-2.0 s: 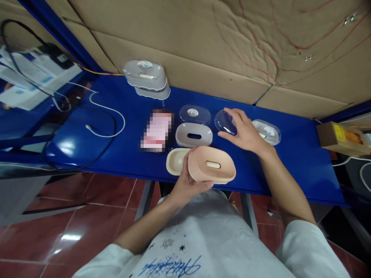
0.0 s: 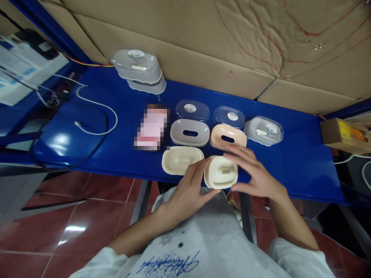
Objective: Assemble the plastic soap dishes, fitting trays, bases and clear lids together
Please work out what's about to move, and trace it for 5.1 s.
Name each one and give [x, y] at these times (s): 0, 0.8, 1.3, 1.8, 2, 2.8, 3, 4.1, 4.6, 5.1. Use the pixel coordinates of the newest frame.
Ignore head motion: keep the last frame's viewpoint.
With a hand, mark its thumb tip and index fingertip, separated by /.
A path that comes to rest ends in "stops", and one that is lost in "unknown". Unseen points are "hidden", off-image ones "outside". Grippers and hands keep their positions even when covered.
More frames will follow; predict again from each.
gray slotted soap dish tray: [264, 132] [262, 132] [248, 164] [222, 177] [224, 177] [266, 147] [261, 146] stops
clear soap dish lid: [266, 128] [263, 129] [247, 159] [260, 127] [260, 122] stops
cream soap dish base: [181, 160] [181, 160] [181, 160] [181, 160] [181, 160] [181, 160] [181, 160] [181, 160] [181, 157] [171, 166]
cream soap dish base: [221, 172] [229, 160] stops
cream soap dish base: [262, 132] [262, 133] [244, 164] [221, 176] [224, 175] [225, 186] [229, 184] [258, 172] stops
left hand: [220, 190]/[215, 157] [205, 174]/[210, 157] [236, 200]/[213, 146] [222, 195]/[209, 156] [227, 197]/[211, 154] [229, 209]/[215, 160] [232, 210]/[216, 160] [180, 180]/[181, 171] [140, 171]/[153, 155] [141, 161]/[170, 152]
right hand: [226, 185]/[221, 154] [254, 145]/[264, 119] [246, 190]/[246, 145] [256, 136]/[261, 118] [257, 142]/[266, 117] [260, 157]/[266, 140] [256, 164]/[265, 137] [238, 180]/[237, 164] [193, 177]/[189, 171] [194, 141]/[189, 133]

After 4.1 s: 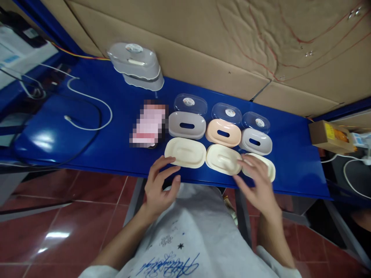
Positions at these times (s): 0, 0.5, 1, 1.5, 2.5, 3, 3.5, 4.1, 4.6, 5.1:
gray slotted soap dish tray: [187, 125] [187, 125] [187, 125] [178, 159] [181, 157] [183, 156] [181, 157] [184, 157] [190, 110] [192, 106]
clear soap dish lid: [191, 103] [191, 103] [191, 103] [191, 103] [192, 128] [193, 130] [178, 148] [184, 153] [190, 106] [192, 102]
cream soap dish base: [185, 153] [184, 153] [172, 162] [178, 160] [181, 157] [183, 156] [182, 157] [185, 157] [192, 112] [192, 107]
left hand: [178, 177]/[180, 168] [138, 168]/[152, 152] [139, 158]/[168, 149] [143, 156]/[179, 148] [151, 153]/[173, 144] [157, 151]/[175, 145] [153, 151]/[174, 145] [160, 150]/[182, 145] [164, 143]/[186, 140] [164, 154]/[184, 147]
right hand: [235, 177]/[235, 162] [191, 174]/[188, 168] [192, 138]/[188, 131] [189, 178]/[179, 173] [195, 134]/[191, 117] [197, 139]/[194, 128] [190, 169]/[187, 138] [190, 177]/[187, 148] [195, 124]/[194, 100] [215, 176]/[211, 169]

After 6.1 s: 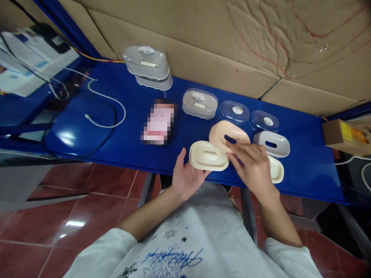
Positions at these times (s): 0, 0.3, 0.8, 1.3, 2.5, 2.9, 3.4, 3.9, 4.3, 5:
peach slotted soap dish tray: [228, 137] [210, 152] [204, 152] [210, 155] [207, 156] [207, 157] [208, 157] [209, 159] [206, 159] [216, 166]
clear soap dish lid: [234, 111] [234, 111] [231, 111] [229, 136] [212, 156] [215, 160] [214, 161] [216, 163] [213, 165] [217, 178]
left hand: [186, 147]/[204, 143] [187, 145]/[206, 143] [186, 147]/[193, 141] [194, 149]/[202, 144] [194, 149]/[211, 148] [195, 155]/[207, 144] [195, 153]/[208, 143] [197, 164]/[211, 157] [215, 183]/[212, 149] [219, 198]/[212, 162]
right hand: [228, 155]/[225, 143] [215, 169]/[207, 162] [236, 127]/[236, 112] [226, 151]/[229, 128] [215, 175]/[213, 153] [219, 176]/[217, 158] [218, 177]/[217, 157] [219, 177]/[217, 159] [217, 177]/[212, 165] [248, 155]/[228, 155]

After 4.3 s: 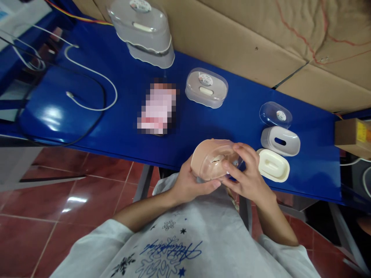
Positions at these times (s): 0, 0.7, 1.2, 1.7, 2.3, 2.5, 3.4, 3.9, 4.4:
peach slotted soap dish tray: [213, 158] [224, 166] [218, 158] [218, 159] [217, 157] [235, 133] [247, 98] stops
clear soap dish lid: [221, 164] [224, 180] [220, 163] [221, 163] [219, 159] [238, 132] [249, 94] stops
cream soap dish base: [217, 161] [219, 159] [220, 159] [220, 159] [219, 157] [237, 135] [245, 100] stops
cream soap dish base: [273, 165] [273, 165] [273, 165] [273, 165] [273, 165] [273, 165] [263, 161] [243, 158] [237, 153]
left hand: [223, 185]/[220, 145] [224, 199]/[220, 161] [204, 150]/[211, 145] [202, 148]/[211, 146] [203, 148]/[210, 144] [204, 147]/[210, 137] [218, 164]/[225, 157] [209, 155]/[217, 147] [203, 152]/[213, 144]
right hand: [221, 174]/[220, 164] [263, 156]/[237, 154] [210, 181]/[221, 149] [212, 180]/[217, 152] [213, 173]/[219, 146] [227, 148]/[238, 116] [254, 170]/[256, 152] [235, 154]/[236, 145] [234, 160]/[232, 153]

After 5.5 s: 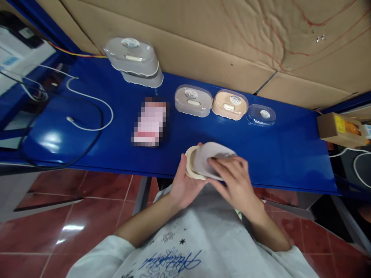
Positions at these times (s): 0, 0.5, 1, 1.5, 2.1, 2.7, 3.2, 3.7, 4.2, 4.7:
gray slotted soap dish tray: [213, 160] [202, 161] [202, 161] [199, 160] [201, 162] [217, 161] [215, 161] [207, 162] [231, 149] [253, 140]
clear soap dish lid: [261, 115] [261, 115] [250, 134] [205, 164] [207, 169] [218, 173] [212, 157] [208, 164] [232, 148] [254, 137]
cream soap dish base: [193, 162] [201, 161] [200, 160] [199, 159] [202, 161] [207, 161] [212, 160] [204, 160] [228, 148] [250, 140]
left hand: [186, 151]/[202, 145] [189, 159]/[194, 141] [190, 155]/[196, 142] [190, 160]/[197, 143] [183, 165]/[199, 143] [206, 188]/[200, 157] [193, 157]/[205, 163] [198, 165]/[190, 149] [201, 166]/[201, 149] [196, 160]/[199, 152]
right hand: [210, 177]/[208, 158] [237, 156]/[226, 139] [245, 144]/[254, 125] [204, 182]/[203, 158] [207, 182]/[208, 170] [226, 186]/[240, 151] [218, 192]/[237, 145] [221, 197]/[228, 149] [236, 165]/[247, 138] [214, 125]/[211, 104]

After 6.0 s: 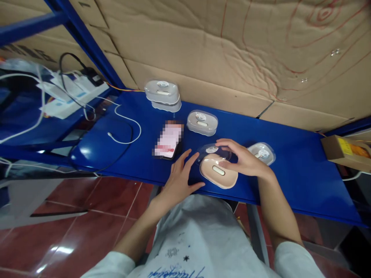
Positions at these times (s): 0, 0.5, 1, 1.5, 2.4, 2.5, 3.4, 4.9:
peach slotted soap dish tray: [219, 171] [215, 175] [210, 175] [211, 168] [214, 149] [214, 149] [197, 168] [200, 169]
clear soap dish lid: [214, 153] [214, 144] [224, 132] [224, 132] [224, 132] [224, 132] [224, 132] [202, 166]
cream soap dish base: [219, 171] [214, 175] [211, 174] [205, 181] [202, 172] [195, 175] [197, 168] [200, 168]
left hand: [202, 181]/[199, 153] [209, 188]/[209, 169] [208, 191]/[204, 157] [204, 193]/[203, 161] [189, 182]/[180, 159] [184, 176]/[186, 163] [190, 166]/[197, 159] [185, 159]/[201, 160]
right hand: [219, 163]/[215, 145] [216, 159]/[211, 143] [215, 185]/[202, 162] [215, 181]/[206, 162] [204, 190]/[201, 185] [201, 194]/[198, 191] [206, 186]/[192, 176] [211, 184]/[206, 168]

